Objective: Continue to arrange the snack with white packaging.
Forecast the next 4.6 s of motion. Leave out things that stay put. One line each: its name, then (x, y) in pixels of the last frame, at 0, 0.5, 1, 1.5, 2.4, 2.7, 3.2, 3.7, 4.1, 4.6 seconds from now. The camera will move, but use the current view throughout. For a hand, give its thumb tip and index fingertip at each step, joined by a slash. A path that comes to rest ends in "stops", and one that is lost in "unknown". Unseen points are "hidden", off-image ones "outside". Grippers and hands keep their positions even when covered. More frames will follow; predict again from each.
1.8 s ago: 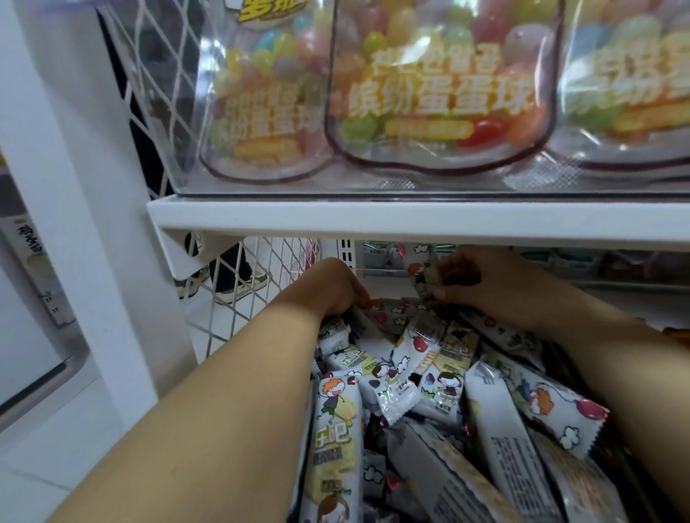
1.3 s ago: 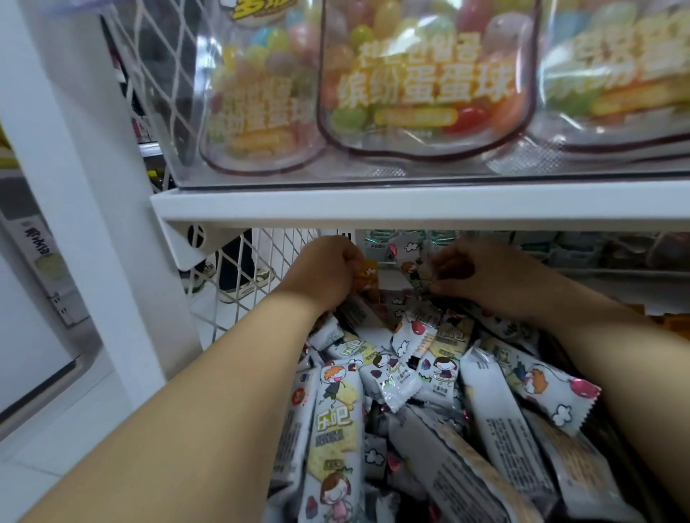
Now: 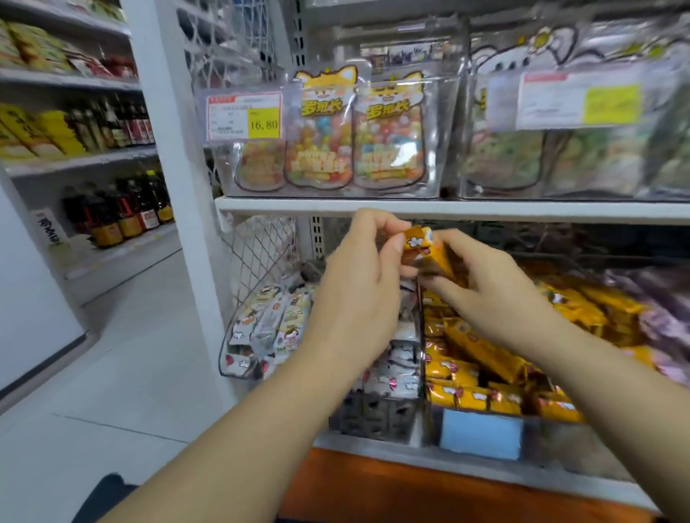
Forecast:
yellow snack bar packet: (426, 249) (581, 283) (535, 291) stops
white snack bar packet: hidden hidden hidden hidden (338, 291) (349, 287) (308, 298) (255, 325) (246, 339) (255, 361)
left hand: (400, 227)/(414, 231) (546, 328)/(535, 274) (520, 347)/(532, 289) (328, 312)/(346, 292) (294, 302)/(313, 275) (293, 316)/(310, 280) (262, 299)/(274, 278) (238, 346)/(254, 329) (239, 345)/(251, 342) (240, 340)/(259, 325)
right hand: (417, 276)/(409, 234) (593, 288)/(616, 266) (562, 293)/(555, 268) (368, 359)/(346, 317) (355, 296)/(338, 279) (357, 291)/(349, 263) (318, 281)/(323, 258) (252, 308)/(254, 281) (236, 314)/(232, 298) (242, 361)/(253, 344)

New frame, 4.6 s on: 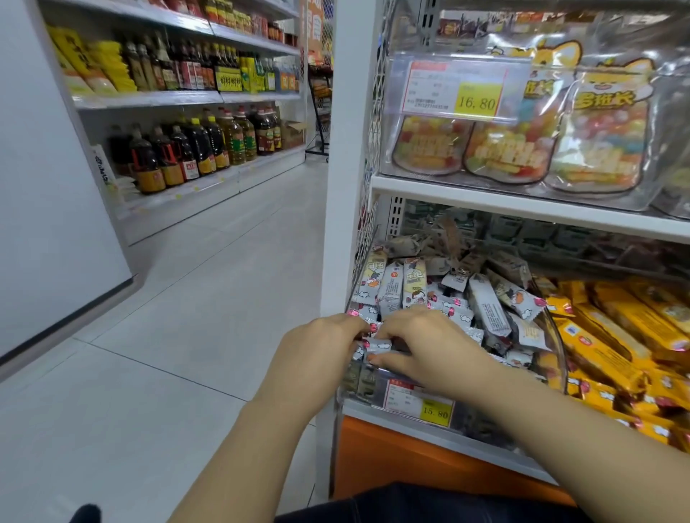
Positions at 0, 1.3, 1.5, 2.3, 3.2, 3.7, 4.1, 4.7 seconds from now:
white snack bar packet: (414, 283) (437, 283) (461, 285) (473, 322) (479, 359) hidden hidden hidden
white snack bar packet: (515, 297) (515, 297) (515, 297) (515, 297) (515, 297) (515, 297) (515, 297) (535, 297)
white snack bar packet: (487, 305) (487, 305) (487, 305) (487, 305) (487, 305) (487, 305) (487, 305) (485, 291)
left hand: (362, 325)/(376, 311) (417, 320)/(426, 308) (432, 325)/(440, 312) (422, 323)/(426, 327) (461, 360)/(459, 356) (493, 358)/(489, 333) (477, 334)/(487, 327) (517, 314)/(504, 307)
right hand: (365, 348)/(368, 330) (427, 280)/(445, 242) (453, 290)/(469, 245) (461, 324)/(466, 282) (519, 350)/(483, 342) (515, 353)/(504, 358) (524, 333)/(504, 326) (532, 298)/(528, 275)

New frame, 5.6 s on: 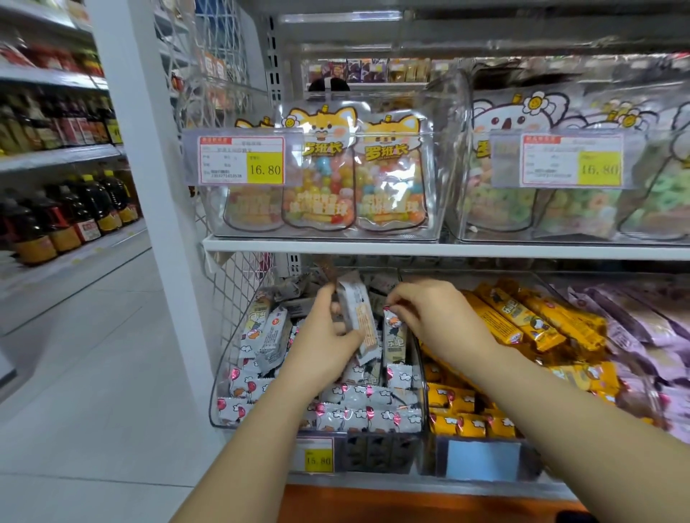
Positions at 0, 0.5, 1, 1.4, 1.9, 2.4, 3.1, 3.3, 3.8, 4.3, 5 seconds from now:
white snack bar packet: (395, 336) (394, 368) (393, 376) (393, 376) (393, 376) hidden hidden hidden hidden hidden hidden
white snack bar packet: (359, 316) (332, 328) (345, 328) (370, 342) (388, 316) (376, 354) (375, 370) (371, 373) hidden hidden hidden
white snack bar packet: (273, 340) (273, 340) (273, 340) (273, 340) (273, 340) (273, 340) (273, 340) (273, 340) (273, 340) (273, 340) (292, 328)
left hand: (362, 329)/(347, 283) (335, 344)/(313, 287) (354, 336)/(322, 289) (329, 326)/(327, 300) (349, 348)/(349, 319) (347, 355)/(351, 357) (317, 363)/(342, 351) (315, 359)/(343, 350) (305, 378)/(349, 359) (253, 355)/(272, 322) (286, 348)/(290, 335)
right hand: (390, 301)/(383, 297) (384, 333)/(372, 331) (363, 348)/(353, 304) (385, 322)/(365, 327) (391, 309)/(394, 283) (364, 348)/(354, 318) (366, 352)/(365, 347) (377, 370)/(374, 376) (391, 366)/(376, 374) (303, 351)/(287, 341) (302, 311)/(305, 301)

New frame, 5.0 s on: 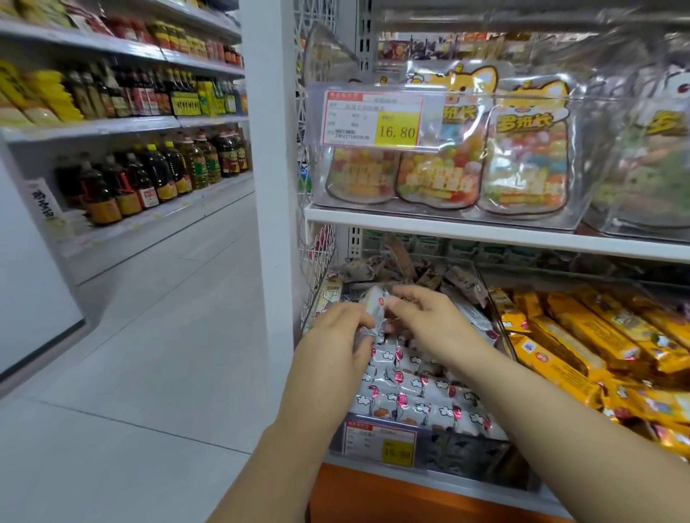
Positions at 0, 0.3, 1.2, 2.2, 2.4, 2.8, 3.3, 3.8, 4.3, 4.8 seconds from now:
white snack bar packet: (373, 312) (399, 310) (384, 292) (347, 325) (350, 327) (350, 325) (350, 325) hidden hidden hidden
white snack bar packet: (327, 301) (327, 301) (327, 301) (327, 301) (327, 301) (327, 301) (327, 301) (332, 307) (323, 322) (326, 319)
left hand: (370, 332)/(374, 319) (386, 350)/(396, 334) (380, 360)/(377, 337) (378, 369)/(382, 339) (354, 352)/(372, 342) (343, 358)/(358, 342) (348, 350)/(363, 333) (312, 319)/(337, 301) (299, 315)/(326, 296) (302, 315)/(325, 296)
right hand: (386, 295)/(384, 285) (395, 309)/(401, 288) (385, 289)/(408, 280) (344, 336)/(356, 331) (350, 329)/(361, 344) (369, 342)/(373, 348) (399, 348)/(367, 344) (345, 326)/(318, 297) (329, 314)/(317, 299) (322, 326)/(316, 298)

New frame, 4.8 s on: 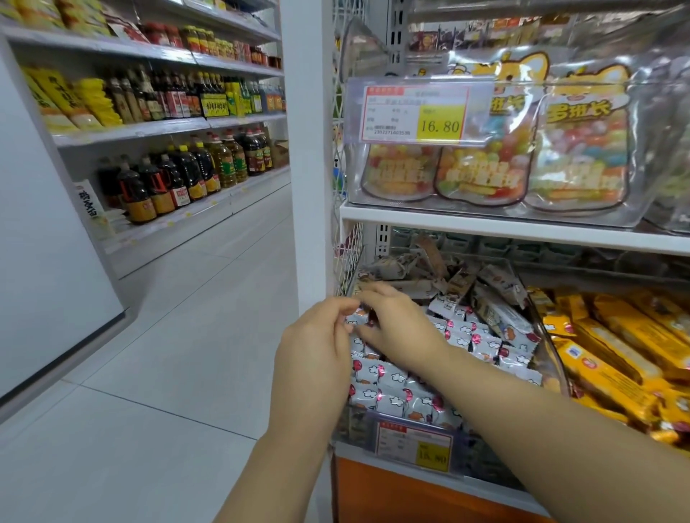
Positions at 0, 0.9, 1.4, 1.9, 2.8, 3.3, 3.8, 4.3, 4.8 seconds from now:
white snack bar packet: (505, 317) (447, 309) (522, 308) (517, 308) (487, 327) (473, 335) hidden hidden hidden
left hand: (336, 313)/(358, 294) (431, 325)/(444, 288) (475, 330)/(483, 321) (464, 335)/(461, 339) (460, 334)/(457, 338) (466, 336)/(465, 337) (496, 348)/(491, 339) (514, 343)/(516, 347) (531, 381)/(514, 385)
right hand: (353, 324)/(346, 296) (485, 311)/(476, 287) (529, 296)/(547, 285) (537, 280)/(548, 272) (472, 325)/(490, 310) (494, 338)/(475, 335) (547, 331)/(520, 323) (561, 349)/(530, 330) (564, 357)/(536, 337)

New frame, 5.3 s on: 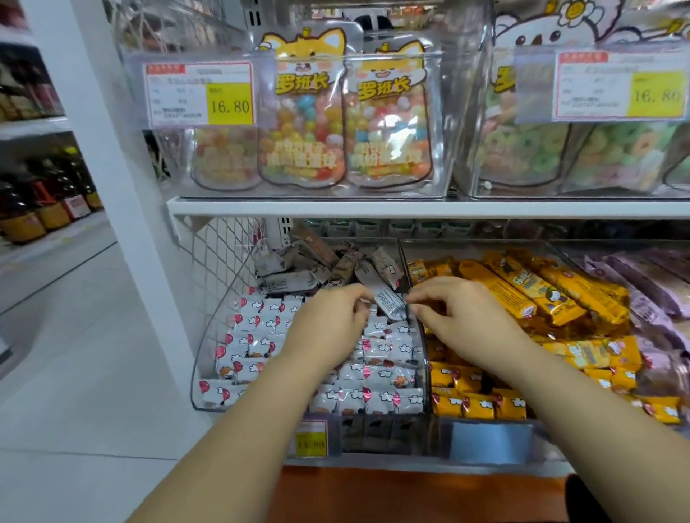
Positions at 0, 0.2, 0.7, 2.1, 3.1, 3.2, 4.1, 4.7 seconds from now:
white snack bar packet: (381, 290) (380, 291) (373, 286) (396, 265) (388, 307) (387, 307) (394, 300) (394, 304)
left hand: (366, 302)/(376, 292) (376, 301)/(398, 282) (362, 286)/(384, 267) (368, 302)/(381, 296) (385, 291)/(387, 287) (385, 289)/(386, 285) (375, 263)/(371, 261) (369, 283)/(375, 281)
right hand: (408, 302)/(397, 292) (406, 301)/(396, 291) (418, 307)/(402, 295) (393, 261)/(400, 241) (411, 296)/(405, 284) (411, 294)/(405, 281) (411, 294)/(403, 280) (404, 289)/(388, 284)

